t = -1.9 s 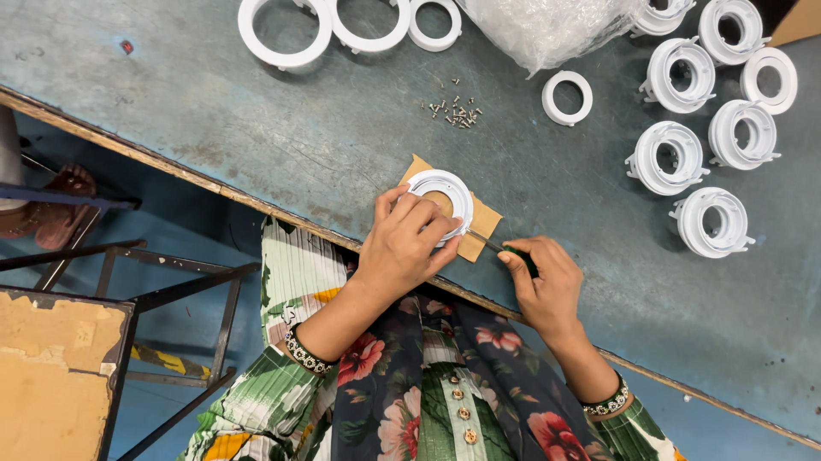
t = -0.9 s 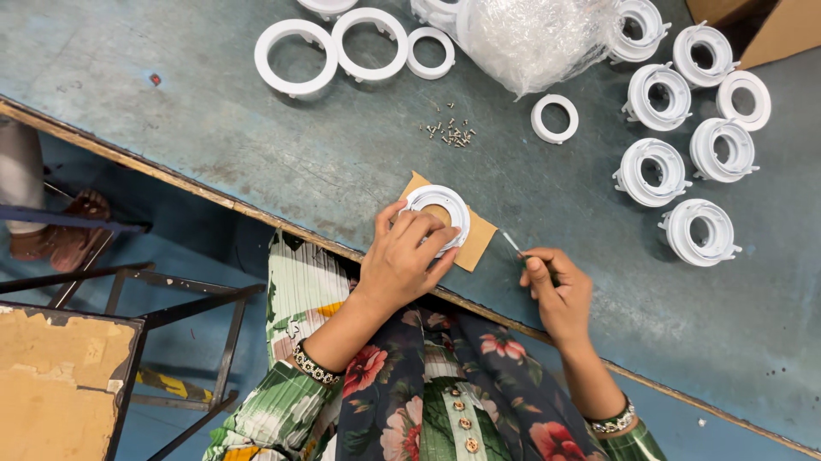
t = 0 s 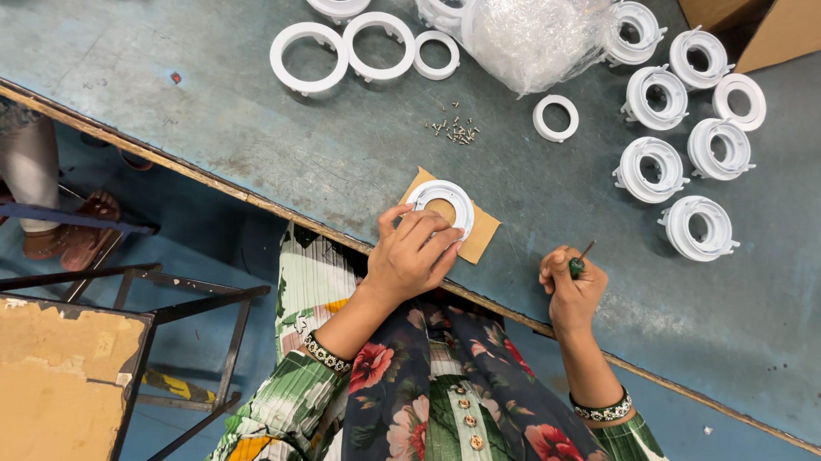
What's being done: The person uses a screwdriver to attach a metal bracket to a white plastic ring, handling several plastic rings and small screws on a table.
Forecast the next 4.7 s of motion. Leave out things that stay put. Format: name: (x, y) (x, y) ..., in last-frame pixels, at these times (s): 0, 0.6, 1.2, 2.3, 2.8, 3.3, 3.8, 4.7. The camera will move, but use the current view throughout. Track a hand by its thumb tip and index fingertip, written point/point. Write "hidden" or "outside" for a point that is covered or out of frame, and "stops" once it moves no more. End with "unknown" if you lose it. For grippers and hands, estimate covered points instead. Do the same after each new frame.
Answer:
left hand: (458, 242)/(459, 232) (459, 243)/(461, 234) (459, 244)/(460, 234) (462, 246)/(461, 240) (435, 233)/(434, 220) (363, 174)/(359, 161) (373, 175)/(368, 159) (395, 74)/(400, 62)

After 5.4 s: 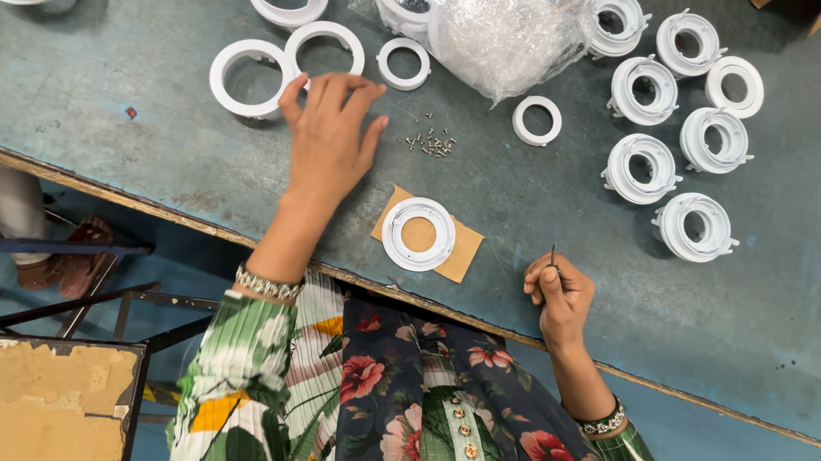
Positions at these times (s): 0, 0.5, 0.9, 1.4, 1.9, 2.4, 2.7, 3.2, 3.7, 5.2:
green-handled screwdriver: (553, 269) (547, 261) (546, 260) (548, 256) (556, 252) (552, 262) (519, 299) (535, 306) (538, 309) (522, 240)
left hand: (382, 123)/(379, 92) (277, 169)/(269, 159) (278, 166)/(275, 160) (277, 171)/(275, 167) (282, 179)/(280, 175) (193, 250)/(202, 237) (271, 405)/(273, 402) (271, 410)/(272, 413) (261, 396)/(257, 404) (409, 275)/(427, 201)
right hand: (549, 268)/(530, 281) (540, 260)/(526, 276) (541, 259)/(526, 274) (544, 256)/(529, 272) (550, 253)/(535, 269) (533, 261)/(531, 274) (499, 303)/(515, 298) (512, 296)/(538, 309) (516, 301)/(536, 312) (523, 246)/(513, 245)

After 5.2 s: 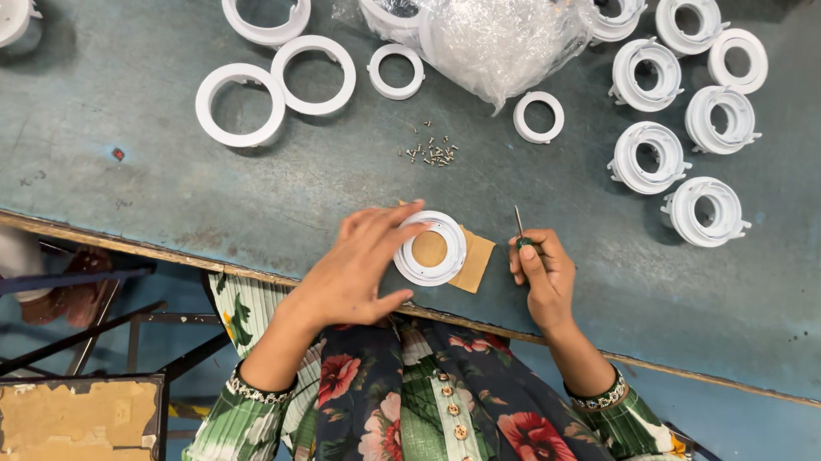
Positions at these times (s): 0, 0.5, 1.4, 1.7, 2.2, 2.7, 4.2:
green-handled screwdriver: (523, 241) (506, 250) (505, 246) (504, 247) (505, 250) (496, 250) (524, 245)
left hand: (410, 293)/(422, 220) (432, 284)/(410, 221) (457, 269)/(452, 262) (452, 264)/(445, 245) (272, 390)/(263, 384) (328, 429)/(318, 410) (464, 160)/(459, 151)
right hand: (525, 248)/(515, 245) (507, 254)/(502, 252) (505, 250)/(501, 247) (505, 251)/(501, 248) (504, 254)/(499, 250) (496, 254)/(491, 252) (526, 247)/(513, 241)

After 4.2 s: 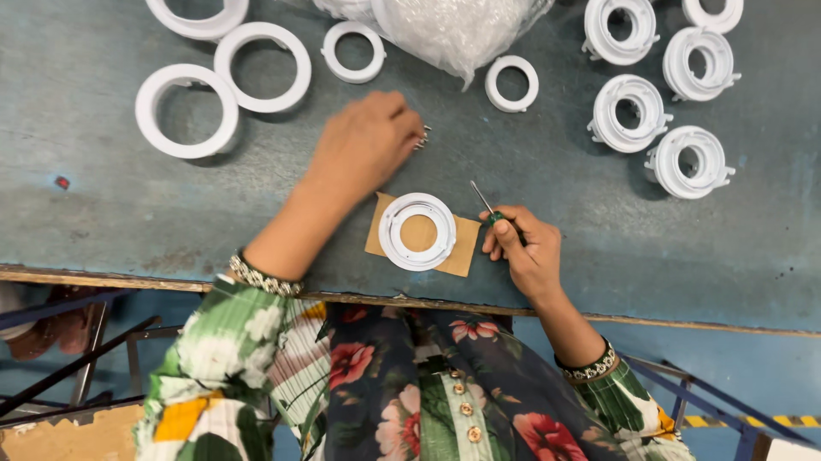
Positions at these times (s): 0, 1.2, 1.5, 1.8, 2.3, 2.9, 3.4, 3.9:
green-handled screwdriver: (496, 218) (493, 219) (483, 230) (453, 246) (457, 248) (460, 252) (486, 251) (489, 258)
white plastic ring assembly: (417, 232) (417, 232) (417, 232) (417, 232) (417, 232) (417, 232) (404, 223) (395, 220)
small metal screw: hidden hidden (397, 230) (400, 244) (402, 244) (404, 248) (430, 240) (434, 240)
left hand: (417, 141)/(410, 133) (393, 181)/(396, 170) (383, 226)/(391, 217) (388, 246)/(389, 231) (394, 251)/(391, 233) (399, 253)/(395, 235) (416, 263)/(396, 225) (417, 252)/(412, 234)
right hand: (497, 220)/(485, 216) (490, 223)/(483, 211) (479, 238)/(479, 213) (454, 253)/(462, 242) (458, 255)/(466, 246) (464, 256)/(467, 250) (482, 261)/(490, 244) (485, 265)/(493, 252)

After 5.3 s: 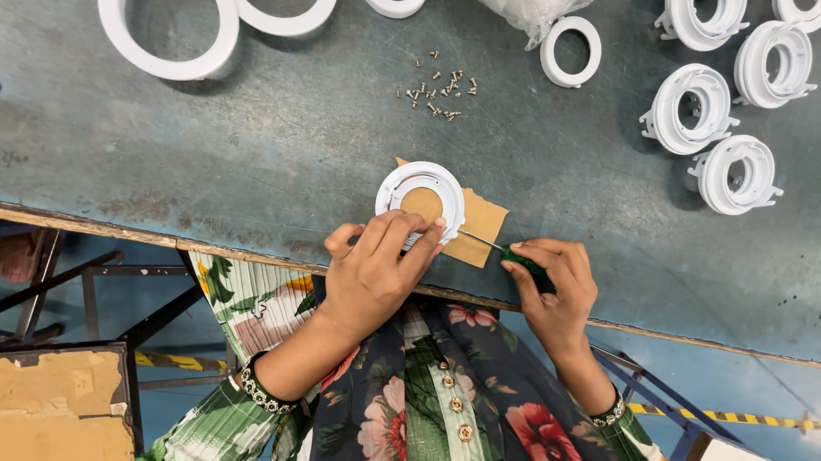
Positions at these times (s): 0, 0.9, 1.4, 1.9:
white plastic ring assembly: (419, 205) (421, 210) (420, 215) (418, 224)
small metal screw: (457, 230) (463, 235) (460, 239) (459, 250)
left hand: (435, 244)/(437, 223) (439, 250)/(446, 232) (432, 253)/(446, 239) (423, 264)/(441, 242)

